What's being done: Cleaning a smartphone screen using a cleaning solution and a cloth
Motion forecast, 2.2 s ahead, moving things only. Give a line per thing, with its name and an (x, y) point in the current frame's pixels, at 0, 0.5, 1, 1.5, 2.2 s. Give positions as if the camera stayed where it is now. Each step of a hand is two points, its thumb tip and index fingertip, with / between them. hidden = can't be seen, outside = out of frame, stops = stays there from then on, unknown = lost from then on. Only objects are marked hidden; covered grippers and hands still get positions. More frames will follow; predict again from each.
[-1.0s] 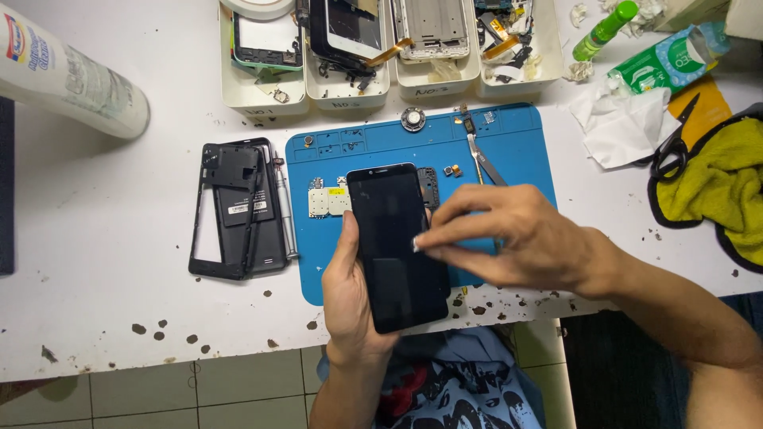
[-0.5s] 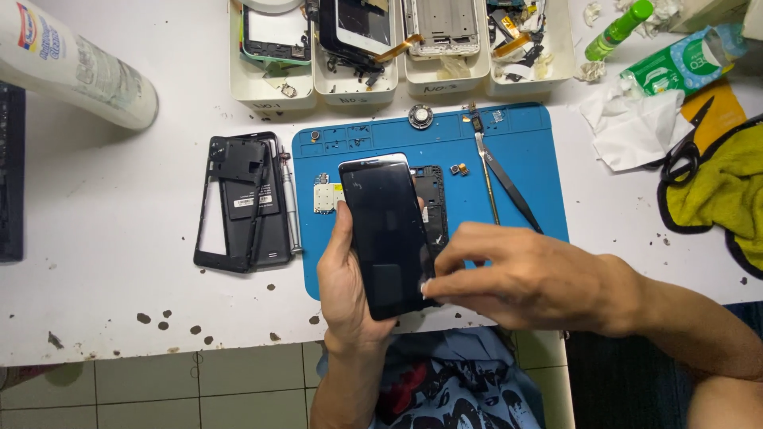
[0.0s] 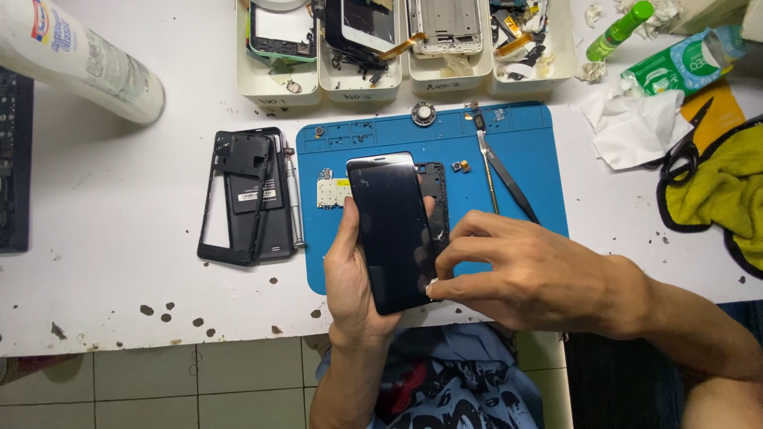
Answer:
black smartphone screen: (392, 234) (408, 227) stops
small white tissue wad: (430, 288) (419, 289) (417, 252) (416, 237) (422, 280)
left hand: (349, 198)/(401, 173) (365, 192)/(427, 170) (366, 194)/(430, 174) stops
right hand: (443, 298)/(429, 295) (434, 296)/(421, 290) (430, 263)/(419, 252) (427, 249)/(418, 234) (433, 290)/(426, 281)

